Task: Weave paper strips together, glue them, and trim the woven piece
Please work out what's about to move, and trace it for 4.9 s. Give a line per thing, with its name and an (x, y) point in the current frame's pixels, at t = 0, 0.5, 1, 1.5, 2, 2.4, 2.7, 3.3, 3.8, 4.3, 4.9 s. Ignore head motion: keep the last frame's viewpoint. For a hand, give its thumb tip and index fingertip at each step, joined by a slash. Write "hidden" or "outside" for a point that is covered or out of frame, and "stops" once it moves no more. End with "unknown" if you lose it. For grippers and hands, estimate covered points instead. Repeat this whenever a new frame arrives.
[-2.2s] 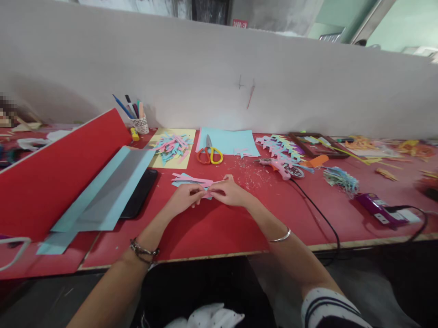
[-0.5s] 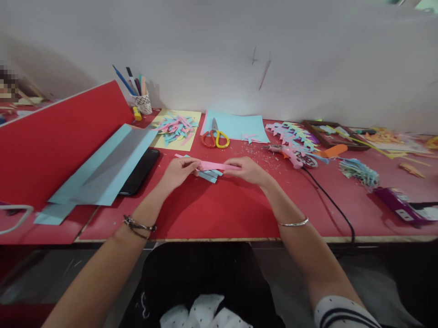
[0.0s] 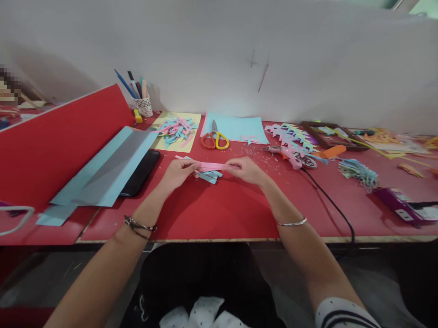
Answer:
pink paper strip: (211, 166) (213, 158) (212, 156) (212, 154) (214, 156) (207, 161) (199, 158) (187, 162) (191, 173) (196, 172) (209, 163)
light blue paper strip: hidden hidden hidden hidden hidden hidden hidden (209, 171) (230, 144) (234, 166) (223, 157)
left hand: (200, 165)/(201, 169) (195, 160)/(197, 162) (194, 155)/(194, 161) (191, 155)/(192, 160) (187, 151)/(186, 147) (215, 163)/(213, 167) (201, 158)/(194, 172) (198, 149)/(193, 158) (200, 155)/(198, 156) (204, 166)/(208, 148) (202, 168)/(203, 170)
right hand: (223, 168)/(223, 173) (231, 157)/(233, 160) (235, 153)/(235, 155) (234, 150)/(234, 154) (236, 151)/(232, 157) (215, 154)/(211, 163) (214, 156)/(210, 154) (219, 176)/(217, 175) (238, 150)/(239, 156) (247, 143)/(243, 154) (236, 161)/(238, 176)

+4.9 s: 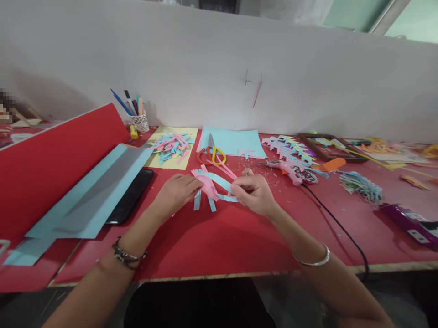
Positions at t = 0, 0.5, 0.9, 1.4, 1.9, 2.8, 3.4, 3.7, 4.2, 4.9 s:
pink paper strip: (204, 182) (205, 181) (195, 187) (191, 183) (203, 180) (200, 180) (200, 186) (201, 186) (205, 185) (204, 177)
light blue paper strip: (218, 179) (224, 178) (217, 177) (222, 180) (222, 174) (223, 172) (203, 175) (215, 176) (216, 172) (223, 180)
left hand: (197, 188)/(198, 190) (196, 186)/(201, 188) (190, 178)/(191, 184) (186, 178)/(188, 179) (203, 189)/(204, 172) (196, 181)/(195, 173) (192, 174)/(191, 168) (193, 175)/(192, 174) (197, 180)/(199, 169) (200, 187)/(198, 191)
right hand: (231, 185)/(234, 200) (239, 180)/(239, 198) (237, 184)/(240, 195) (234, 182)/(235, 194) (229, 178)/(231, 193) (230, 177)/(231, 193) (215, 190)/(217, 198) (220, 185)/(219, 190) (224, 181)/(225, 189) (227, 177)/(225, 181)

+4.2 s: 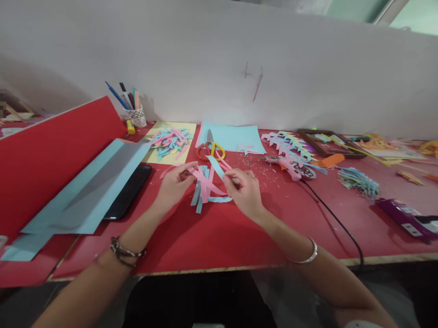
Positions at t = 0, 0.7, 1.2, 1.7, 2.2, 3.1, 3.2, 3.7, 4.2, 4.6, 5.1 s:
pink paper strip: (204, 180) (203, 172) (227, 196) (223, 189) (214, 169) (221, 165) (223, 165) (218, 177) (225, 169) (218, 175) (225, 183)
light blue paper strip: (216, 167) (223, 175) (230, 179) (230, 182) (230, 178) (224, 181) (224, 185) (227, 193) (233, 198) (243, 207) (218, 213)
left hand: (196, 175)/(199, 164) (200, 182)/(197, 187) (208, 185)/(207, 179) (204, 188)/(200, 191) (213, 175)/(211, 174) (214, 176)/(210, 181) (214, 176)/(211, 181) (218, 180)/(219, 177) (213, 191)/(219, 184) (213, 167)/(225, 189) (230, 182)/(221, 190)
right hand: (224, 177)/(224, 184) (227, 172)/(225, 176) (232, 170)/(226, 171) (232, 174)/(226, 171) (231, 177)/(229, 172) (227, 181)/(219, 171) (224, 179)/(220, 169) (225, 180)/(221, 182) (234, 173)/(233, 178) (224, 182)/(218, 183) (224, 183)/(224, 186)

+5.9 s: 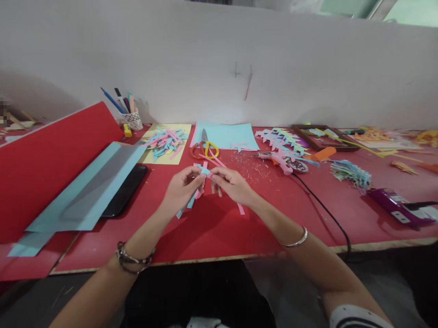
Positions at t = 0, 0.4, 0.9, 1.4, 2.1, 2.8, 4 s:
pink paper strip: (215, 179) (215, 180) (214, 179) (209, 183) (207, 188) (196, 199) (154, 182)
light blue paper strip: (192, 195) (192, 197) (190, 204) (190, 216) (193, 225) (189, 248) (175, 211)
pink paper strip: hidden hidden hidden (202, 173) (202, 173) (202, 173) (193, 177)
left hand: (206, 175)/(205, 177) (207, 176)/(203, 182) (210, 181)/(206, 181) (205, 182)/(202, 186) (200, 185)/(198, 192) (176, 210)/(171, 215) (148, 200)/(140, 212)
right hand: (209, 176)/(208, 182) (210, 177)/(215, 189) (212, 177)/(212, 186) (206, 185)/(207, 192) (203, 188)/(203, 195) (211, 186)/(217, 191) (196, 192)/(192, 170)

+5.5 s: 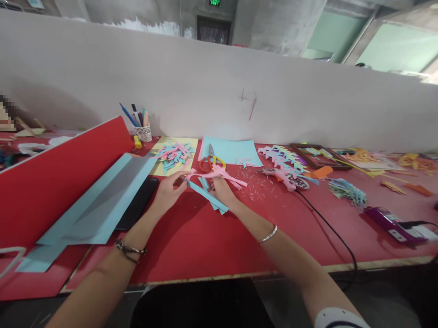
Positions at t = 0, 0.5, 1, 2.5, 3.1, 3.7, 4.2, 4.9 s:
pink paper strip: (200, 174) (193, 160) (193, 158) (217, 200) (219, 206) (233, 187) (227, 190) (223, 194)
light blue paper strip: (207, 196) (204, 196) (201, 198) (195, 209) (195, 206) (201, 196) stops
light blue paper strip: (207, 187) (209, 191) (210, 196) (202, 189) (209, 203) (209, 193) (211, 190) (207, 189)
left hand: (187, 182)/(190, 175) (183, 179)/(182, 177) (179, 181)/(182, 179) (192, 184)/(201, 184) (192, 178)/(202, 172) (195, 174)/(205, 161) (197, 171)/(205, 154) (197, 171)/(204, 158)
right hand: (209, 190)/(205, 184) (210, 198)/(211, 189) (229, 200)/(226, 203) (199, 174)/(202, 177) (202, 168)/(202, 175) (211, 167)/(207, 171) (208, 168)/(205, 169) (211, 170)/(209, 175)

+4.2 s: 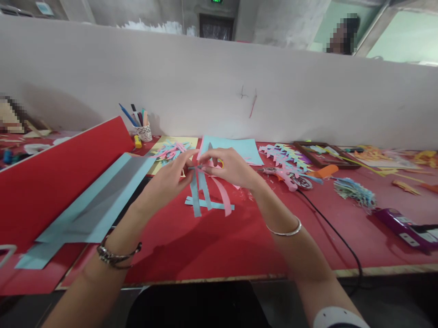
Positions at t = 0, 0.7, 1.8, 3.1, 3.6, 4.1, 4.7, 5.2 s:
pink paper strip: (222, 190) (218, 194) (218, 176) (211, 156) (205, 158) (207, 155) (208, 155) (211, 167)
light blue paper strip: (195, 194) (193, 194) (193, 192) (198, 185) (200, 188) (205, 191) stops
light blue paper strip: (205, 190) (202, 188) (203, 186) (208, 190) (205, 188) (214, 188) stops
left hand: (191, 171)/(199, 153) (191, 170)/(199, 157) (189, 164)/(190, 167) (185, 162)/(186, 162) (186, 164)/(188, 162) (191, 167)/(192, 164) (187, 165)/(188, 167) (188, 167)/(188, 170)
right hand: (202, 167)/(199, 168) (205, 170)/(204, 174) (206, 158)/(208, 157) (193, 168)/(201, 175) (193, 165)/(192, 172) (194, 162)/(192, 166) (191, 168)/(190, 174) (192, 167)/(197, 175)

